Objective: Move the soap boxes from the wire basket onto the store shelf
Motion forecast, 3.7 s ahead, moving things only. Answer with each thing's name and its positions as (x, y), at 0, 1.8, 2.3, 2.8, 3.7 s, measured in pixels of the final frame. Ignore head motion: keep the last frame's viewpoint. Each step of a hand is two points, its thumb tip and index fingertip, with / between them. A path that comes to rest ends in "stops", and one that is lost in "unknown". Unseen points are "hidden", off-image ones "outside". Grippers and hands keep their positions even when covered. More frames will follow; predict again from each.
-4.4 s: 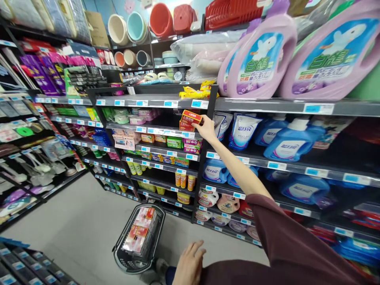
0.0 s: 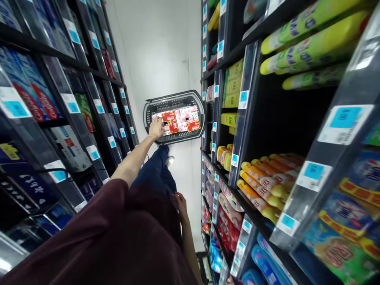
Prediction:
red soap box with yellow trim: (159, 127) (201, 161) (203, 209) (199, 237) (181, 269)
left hand: (163, 130)/(162, 118) (195, 167)/(193, 160) unknown
right hand: (176, 193)/(176, 194) (183, 170)/(197, 158) (189, 209)/(217, 200) (193, 241)/(205, 224) (195, 284)/(173, 253)

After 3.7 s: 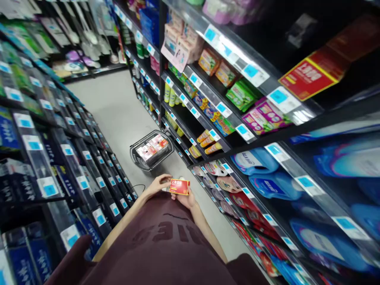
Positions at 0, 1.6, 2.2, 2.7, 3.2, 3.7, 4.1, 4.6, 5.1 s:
red soap box with yellow trim: (179, 187) (186, 206) (186, 203) (184, 201) (183, 204) (183, 197) (187, 195) stops
left hand: (172, 185)/(173, 179) (181, 214)/(186, 197) (181, 211)/(186, 194) (182, 208)/(188, 196) (181, 209)/(189, 200) (180, 204)/(186, 192) (180, 200)/(184, 189) (180, 195)/(181, 186) (181, 195)/(180, 187)
right hand: (188, 184)/(171, 185) (196, 207)/(181, 198) (195, 202)/(182, 197) (187, 199)/(182, 197) unknown

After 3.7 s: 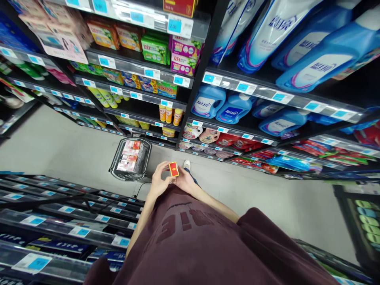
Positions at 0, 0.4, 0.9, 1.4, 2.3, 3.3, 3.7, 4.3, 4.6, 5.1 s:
left hand: (173, 176)/(170, 163) (171, 173)/(168, 163) (169, 170)/(167, 164) (169, 169)/(166, 165) (168, 169)/(166, 165) (166, 170)/(163, 166) (165, 170)/(161, 166) (165, 171)/(161, 166) (166, 171)/(161, 165) (171, 174)/(168, 166)
right hand: (178, 166)/(174, 167) (182, 166)/(182, 166) (181, 168)/(184, 167) (181, 168)/(184, 166) (180, 168)/(183, 167) (180, 168)/(183, 167) (179, 169)/(183, 168) (180, 169)/(183, 167) (179, 168)/(181, 167) (174, 171)/(173, 166)

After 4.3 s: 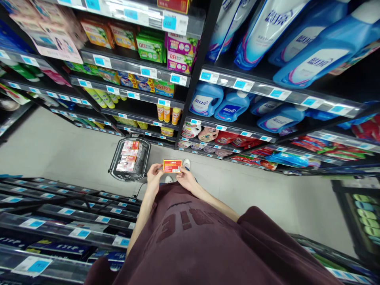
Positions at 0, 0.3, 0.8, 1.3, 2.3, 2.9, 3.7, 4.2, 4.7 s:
left hand: (164, 170)/(160, 166) (165, 171)/(160, 165) (170, 174)/(167, 165) (175, 176)/(170, 164) (170, 172)/(167, 161) (169, 172)/(168, 161) (169, 172)/(167, 160) (173, 174)/(168, 163) (174, 176)/(172, 166)
right hand: (179, 168)/(182, 166) (178, 167)/(180, 166) (173, 171)/(172, 166) (181, 164)/(170, 167) (183, 162)/(170, 166) (183, 162)/(172, 166) (181, 163)/(180, 163) (179, 165)/(178, 165) (173, 172)/(170, 167)

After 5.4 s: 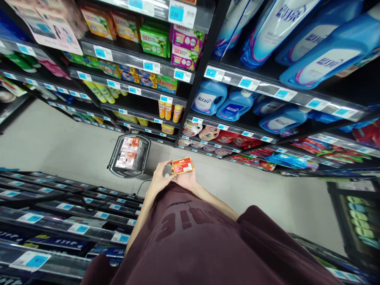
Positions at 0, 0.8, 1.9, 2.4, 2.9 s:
red soap box with yellow trim: (182, 165) (182, 167) (175, 171) (171, 167) (171, 169)
right hand: (190, 160)/(173, 163) (190, 160)/(173, 165) (177, 168)/(177, 163) (174, 177)/(177, 162) (174, 178)/(176, 164)

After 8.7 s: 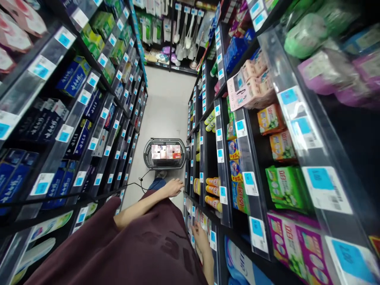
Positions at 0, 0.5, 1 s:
left hand: (180, 192)/(183, 188) (168, 162)/(171, 153) (164, 157)/(165, 149)
right hand: (192, 226)/(190, 222) (182, 203)/(182, 205) (183, 196)/(181, 204)

